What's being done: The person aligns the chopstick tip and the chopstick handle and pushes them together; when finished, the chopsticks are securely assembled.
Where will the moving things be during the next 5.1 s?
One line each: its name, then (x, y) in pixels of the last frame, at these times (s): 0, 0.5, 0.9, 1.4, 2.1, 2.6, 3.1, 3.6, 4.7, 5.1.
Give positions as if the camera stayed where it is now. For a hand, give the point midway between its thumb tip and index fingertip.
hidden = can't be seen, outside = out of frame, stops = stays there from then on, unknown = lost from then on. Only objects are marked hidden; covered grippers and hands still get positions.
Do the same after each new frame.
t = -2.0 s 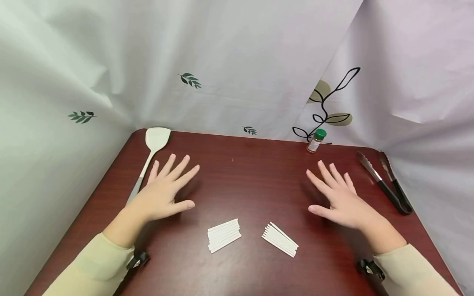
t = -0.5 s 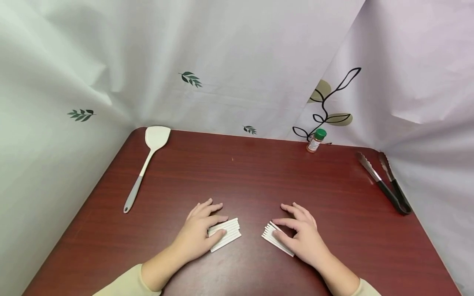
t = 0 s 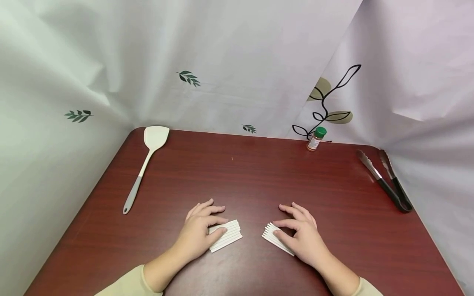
white chopstick handle: (223, 224) (221, 226) (218, 221) (221, 210) (236, 209) (239, 217) stops
white chopstick tip: (281, 230) (286, 232) (290, 225) (290, 212) (273, 212) (270, 220) stops
left hand: (223, 229) (221, 232) (219, 224) (223, 213) (239, 212) (242, 221) stops
right hand: (271, 231) (273, 235) (276, 226) (275, 212) (257, 214) (253, 224) stops

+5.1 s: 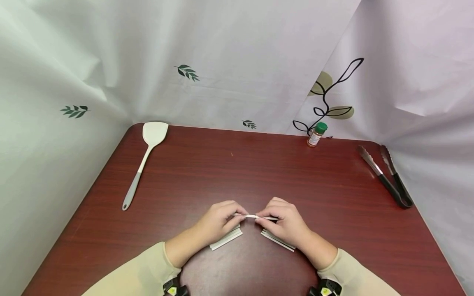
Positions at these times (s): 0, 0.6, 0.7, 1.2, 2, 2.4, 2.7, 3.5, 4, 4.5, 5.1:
white chopstick handle: (241, 215) (241, 217) (241, 217) (241, 215) (237, 211) (238, 209) (235, 207) (208, 189) (205, 185) stops
white chopstick tip: (269, 218) (268, 220) (268, 220) (268, 219) (263, 197) (261, 185) (251, 179) (214, 164) (210, 161) stops
left hand: (243, 220) (244, 222) (244, 222) (244, 220) (238, 212) (236, 217) (231, 219) (204, 200) (201, 195) stops
right hand: (253, 223) (250, 224) (250, 224) (251, 223) (266, 192) (262, 177) (252, 170) (210, 161) (205, 159) (203, 159) (210, 156)

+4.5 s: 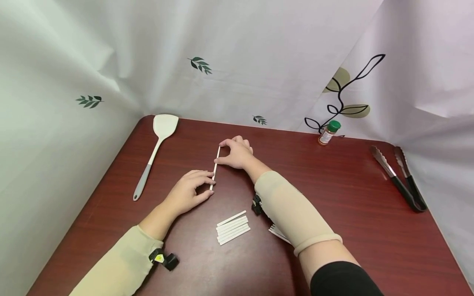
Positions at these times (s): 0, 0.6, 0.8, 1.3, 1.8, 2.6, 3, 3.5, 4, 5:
left hand: (209, 188) (210, 186) (210, 185) (222, 200) (231, 212) (234, 214) (235, 216) (235, 219) stops
right hand: (213, 153) (219, 150) (225, 154) (246, 177) (272, 198) (280, 219) (277, 222) stops

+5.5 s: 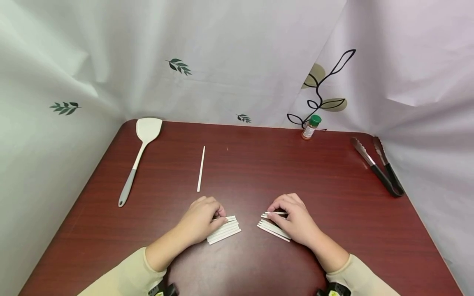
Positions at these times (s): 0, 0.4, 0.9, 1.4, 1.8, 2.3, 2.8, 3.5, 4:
white chopstick handle: (221, 219) (220, 217) (226, 212) (234, 221) (238, 225) stops
white chopstick tip: (280, 214) (282, 209) (282, 208) (274, 217) (268, 226) (267, 228) (267, 231) (266, 232) (265, 222)
left hand: (221, 223) (220, 220) (225, 216) (234, 224) (237, 229) stops
right hand: (266, 217) (268, 211) (267, 208) (259, 218) (252, 228) (251, 231) (250, 233) (251, 233) (252, 227)

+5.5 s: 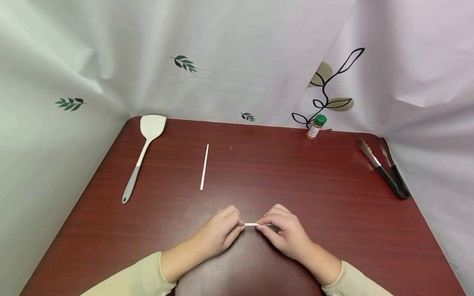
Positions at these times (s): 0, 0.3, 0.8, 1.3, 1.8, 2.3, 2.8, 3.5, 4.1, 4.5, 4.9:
white chopstick handle: (241, 224) (242, 225) (243, 219) (247, 217) (250, 214) (236, 202) (227, 191) (218, 181) (216, 178) stops
white chopstick tip: (270, 225) (270, 226) (273, 215) (278, 199) (270, 188) (250, 172) (236, 165) (222, 157) (217, 155) stops
left hand: (241, 230) (241, 231) (240, 224) (243, 228) (243, 231) (229, 212) (222, 203) (216, 194) (214, 191) stops
right hand: (254, 230) (253, 230) (264, 218) (283, 194) (272, 184) (248, 172) (235, 162) (219, 157) (213, 153) stops

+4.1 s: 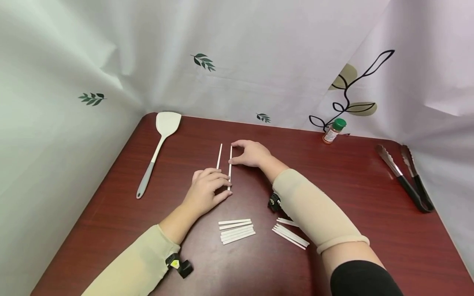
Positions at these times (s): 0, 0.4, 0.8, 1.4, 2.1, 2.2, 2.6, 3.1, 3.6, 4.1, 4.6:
left hand: (227, 191) (226, 190) (225, 189) (224, 189) (226, 191) (226, 191) (230, 197) (239, 212) (240, 219) (242, 223) (243, 226)
right hand: (226, 152) (225, 152) (225, 152) (225, 151) (240, 156) (244, 159) (253, 173) (267, 195) (278, 218) (279, 224) (278, 227)

